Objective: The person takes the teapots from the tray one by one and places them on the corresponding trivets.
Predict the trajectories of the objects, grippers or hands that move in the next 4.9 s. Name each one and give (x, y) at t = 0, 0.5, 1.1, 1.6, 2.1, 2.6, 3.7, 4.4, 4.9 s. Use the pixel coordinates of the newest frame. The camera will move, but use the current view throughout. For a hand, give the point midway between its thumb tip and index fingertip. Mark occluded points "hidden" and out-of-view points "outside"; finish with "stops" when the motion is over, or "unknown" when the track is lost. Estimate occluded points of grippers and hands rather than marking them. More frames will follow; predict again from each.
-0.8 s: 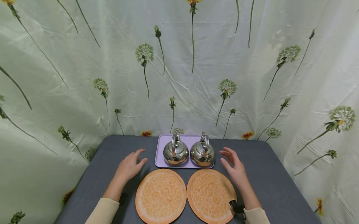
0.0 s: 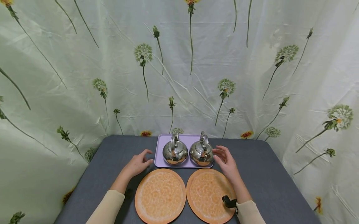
right hand: (214, 151) (211, 149) (207, 146) (204, 145) (204, 144) (204, 143) (208, 145) (206, 149) (204, 152)

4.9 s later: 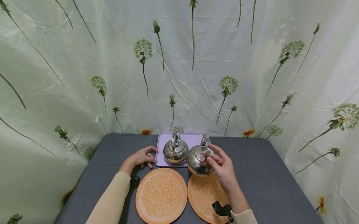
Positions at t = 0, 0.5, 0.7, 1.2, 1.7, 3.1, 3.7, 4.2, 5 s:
stainless steel teapot: (201, 160) (199, 163) (198, 164) (194, 167) (191, 171) (179, 179) (173, 183) (169, 187) (163, 193)
right hand: (206, 152) (203, 155) (202, 155) (198, 158) (195, 162) (182, 169) (175, 175) (170, 179) (160, 191)

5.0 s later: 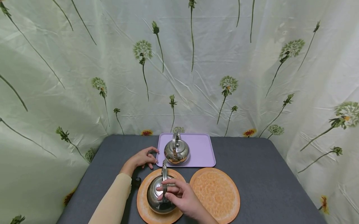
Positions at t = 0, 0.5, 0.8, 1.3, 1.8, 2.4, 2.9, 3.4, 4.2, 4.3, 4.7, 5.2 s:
right hand: (161, 191) (158, 195) (160, 195) (173, 182) (182, 165) (182, 154) (181, 148) (180, 146) (177, 145) (177, 145) (174, 144) (171, 142)

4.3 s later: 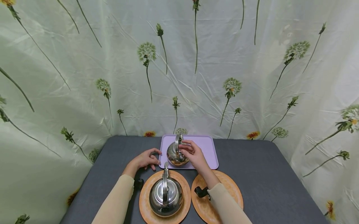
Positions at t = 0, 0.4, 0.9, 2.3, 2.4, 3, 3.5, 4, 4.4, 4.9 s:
stainless steel teapot: (178, 153) (178, 153) (178, 153) (177, 153) (177, 153) (177, 155) (180, 154) (184, 156) (188, 157) (191, 160)
right hand: (180, 147) (177, 145) (174, 143) (173, 142) (173, 142) (173, 142) (177, 141) (182, 142) (186, 142) (189, 144)

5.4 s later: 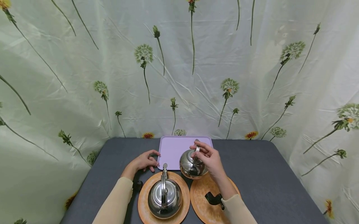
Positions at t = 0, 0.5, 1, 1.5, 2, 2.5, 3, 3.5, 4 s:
stainless steel teapot: (194, 163) (199, 164) (204, 166) (206, 168) (209, 173) (214, 179) (218, 184) (221, 188) (222, 192)
right hand: (193, 148) (199, 149) (203, 150) (206, 152) (211, 157) (216, 163) (220, 168) (224, 174) (224, 178)

